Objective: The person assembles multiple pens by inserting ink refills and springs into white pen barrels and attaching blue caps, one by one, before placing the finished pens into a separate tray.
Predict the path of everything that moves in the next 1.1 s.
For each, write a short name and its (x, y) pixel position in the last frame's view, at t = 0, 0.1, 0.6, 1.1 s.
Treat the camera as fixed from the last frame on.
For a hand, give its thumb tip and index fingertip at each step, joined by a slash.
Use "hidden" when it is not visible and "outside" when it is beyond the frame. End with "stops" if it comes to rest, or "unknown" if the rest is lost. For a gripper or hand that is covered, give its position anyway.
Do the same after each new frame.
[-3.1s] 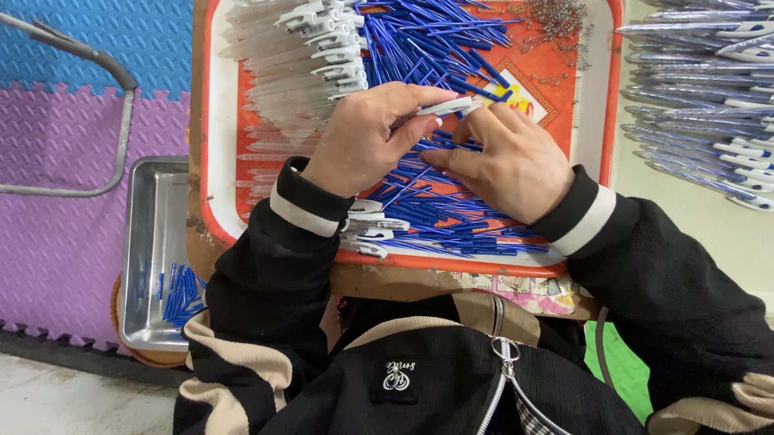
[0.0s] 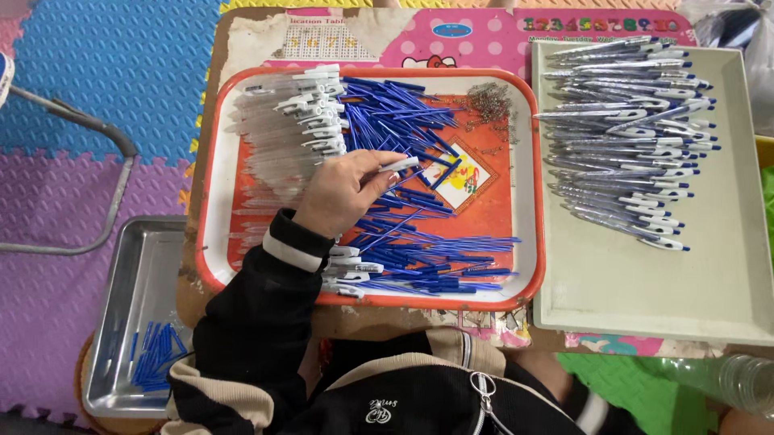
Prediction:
right hand: outside/(509, 427) outside/(510, 412) (514, 372)/(517, 373) (563, 371)/(550, 355)

